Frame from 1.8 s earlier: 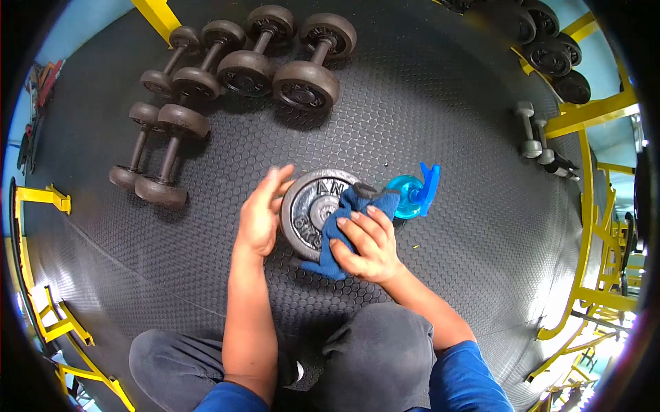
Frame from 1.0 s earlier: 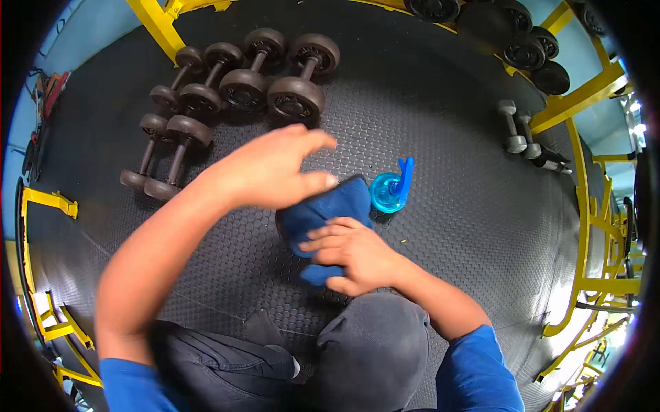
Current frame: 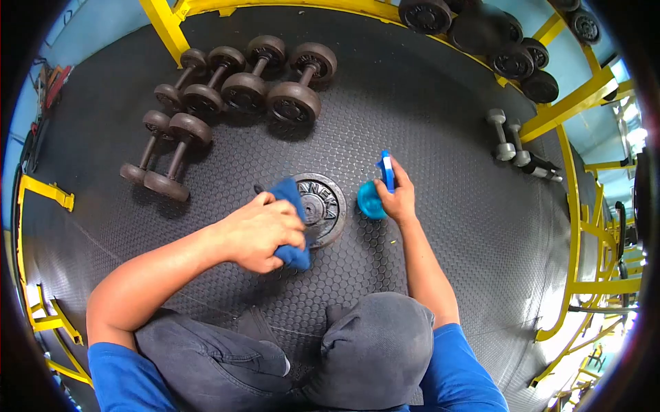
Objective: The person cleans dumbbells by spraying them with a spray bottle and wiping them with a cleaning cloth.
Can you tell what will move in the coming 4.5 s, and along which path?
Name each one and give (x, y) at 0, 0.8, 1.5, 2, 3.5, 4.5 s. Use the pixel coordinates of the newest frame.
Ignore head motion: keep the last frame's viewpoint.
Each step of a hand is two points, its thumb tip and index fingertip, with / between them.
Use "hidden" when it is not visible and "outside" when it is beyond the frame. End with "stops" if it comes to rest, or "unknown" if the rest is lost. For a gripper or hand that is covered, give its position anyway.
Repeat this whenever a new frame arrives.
blue cleaning cloth: (291, 221) (252, 212) (264, 180) (301, 193) (305, 196) (295, 230)
blue spray bottle: (375, 193) (374, 257) (381, 194) (369, 191) stops
left hand: (280, 253)/(307, 236) (250, 213)/(265, 192) (264, 163)/(258, 137) (300, 143)/(313, 148) (256, 145)/(249, 140) (263, 160)/(263, 161)
right hand: (376, 182)/(396, 156) (353, 256)/(330, 233) (387, 187)/(406, 166) (301, 214)/(305, 151) (284, 188)/(311, 171) (329, 257)/(310, 231)

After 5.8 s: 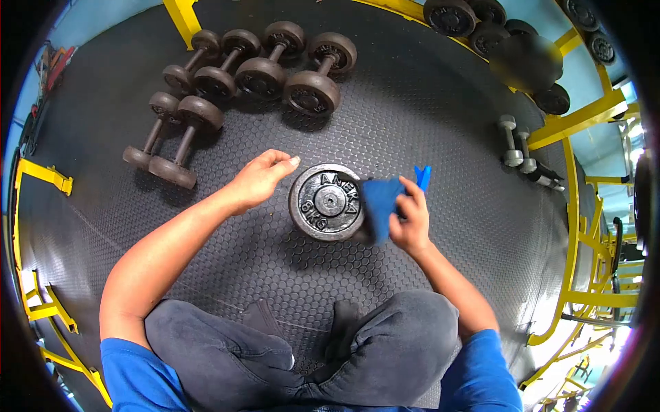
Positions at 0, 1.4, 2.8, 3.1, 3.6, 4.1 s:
blue cleaning cloth: (382, 206) (324, 209) (396, 185) (289, 179) (268, 209) (276, 218)
left hand: (295, 160)/(289, 163) (281, 156)/(282, 158) (333, 198)/(325, 143) (294, 153)/(294, 139) (288, 196)/(273, 182) (356, 174)/(343, 159)
right hand: (393, 211)/(395, 202) (333, 255)/(331, 239) (401, 181)/(411, 163) (376, 159)/(366, 149) (359, 195)/(325, 200) (345, 201)/(324, 203)

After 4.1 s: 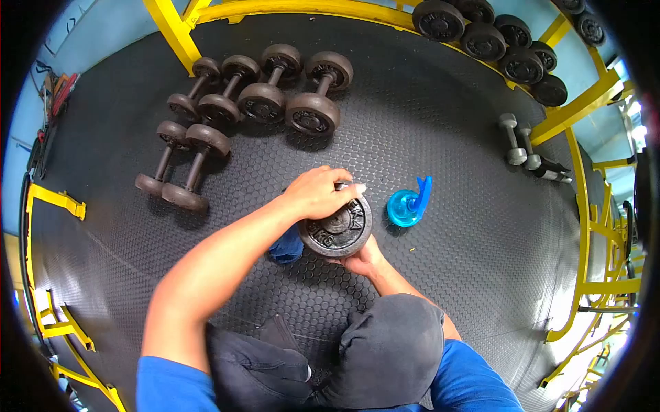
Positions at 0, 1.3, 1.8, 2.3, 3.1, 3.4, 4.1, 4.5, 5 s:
black 6 kg dumbbell: (334, 220) hidden hidden hidden hidden hidden outside hidden hidden

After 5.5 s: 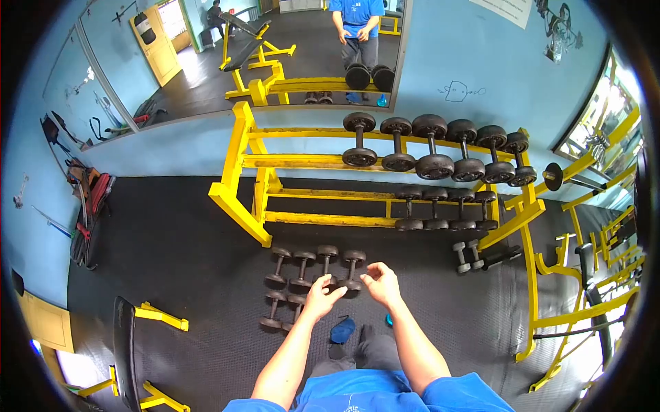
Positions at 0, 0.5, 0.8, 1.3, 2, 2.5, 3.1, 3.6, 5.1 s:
blue spray bottle: (389, 320) (389, 320) (389, 320) (394, 317) (363, 308) (339, 313) (352, 330) (344, 330) (331, 340)
dark round-plate dumbbell: (296, 312) (296, 312) (296, 312) (296, 312) (296, 312) (297, 311) (316, 322) (306, 323) (308, 331)
left hand: (345, 289)/(328, 276) (372, 326)/(356, 314) (375, 340)/(360, 330) (353, 330)/(344, 318) (361, 322)/(352, 304) (320, 330)/(317, 311) (326, 333)/(320, 327) (302, 326)/(304, 324) (300, 327)/(299, 324)
right hand: (361, 276)/(369, 269) (386, 334)/(393, 329) (391, 344)/(396, 340) (392, 323)/(402, 319) (360, 314)/(365, 310) (334, 318)/(328, 308) (346, 333)/(343, 327) (335, 332)/(327, 329) (321, 341)/(313, 334)

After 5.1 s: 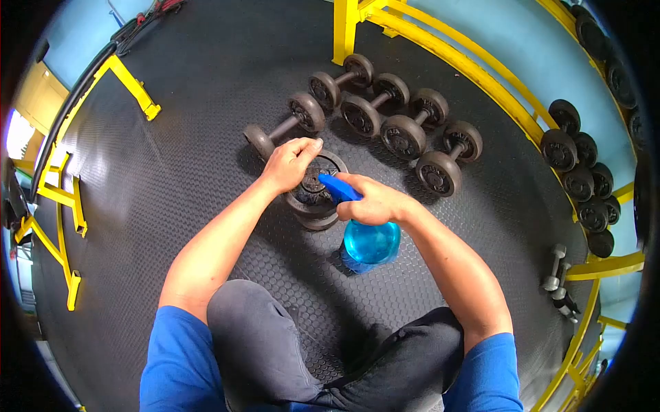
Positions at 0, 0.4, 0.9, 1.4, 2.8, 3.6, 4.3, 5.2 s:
blue cleaning cloth: (356, 266) (356, 266) (356, 266) (364, 261) (307, 212) (328, 169) (294, 180) (330, 197)
blue spray bottle: (367, 231) (390, 198) stops
left hand: (317, 143)/(316, 147) (331, 162)/(326, 147) (330, 163)/(324, 148) (310, 147)/(308, 139) (300, 138)/(312, 134) (295, 137)/(308, 136) (291, 127)/(304, 129) (318, 119)/(317, 116)
right hand: (342, 212)/(331, 186) (384, 189)/(403, 160) (386, 208)/(408, 177) (366, 261)/(370, 247) (314, 205)/(312, 194) (324, 178)/(324, 168) (296, 186)/(299, 167) (337, 195)/(338, 207)

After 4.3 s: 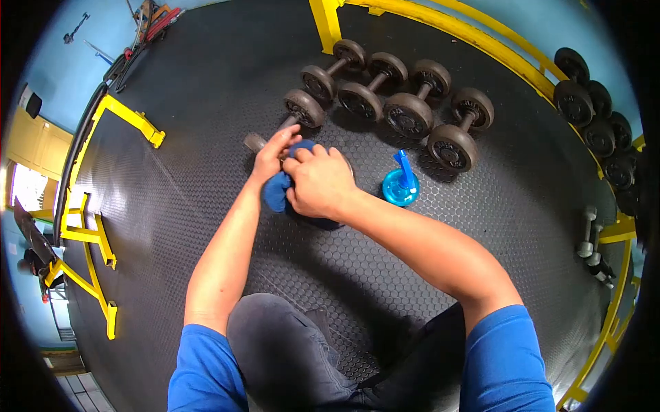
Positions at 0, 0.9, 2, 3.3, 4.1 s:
blue cleaning cloth: (287, 185) (330, 197) (354, 166) (279, 277) (287, 231)
dark round-plate dumbbell: (318, 191) (316, 180) (318, 195) (299, 257) (297, 275)
left hand: (281, 130)/(297, 129) (304, 116)/(307, 113) (318, 148)/(305, 155) (264, 282)/(269, 269) (313, 262)/(307, 252)
right hand: (294, 191)/(294, 170) (339, 192)/(346, 203) (353, 154)/(357, 150) (298, 273)/(288, 263) (314, 244)/(293, 231)

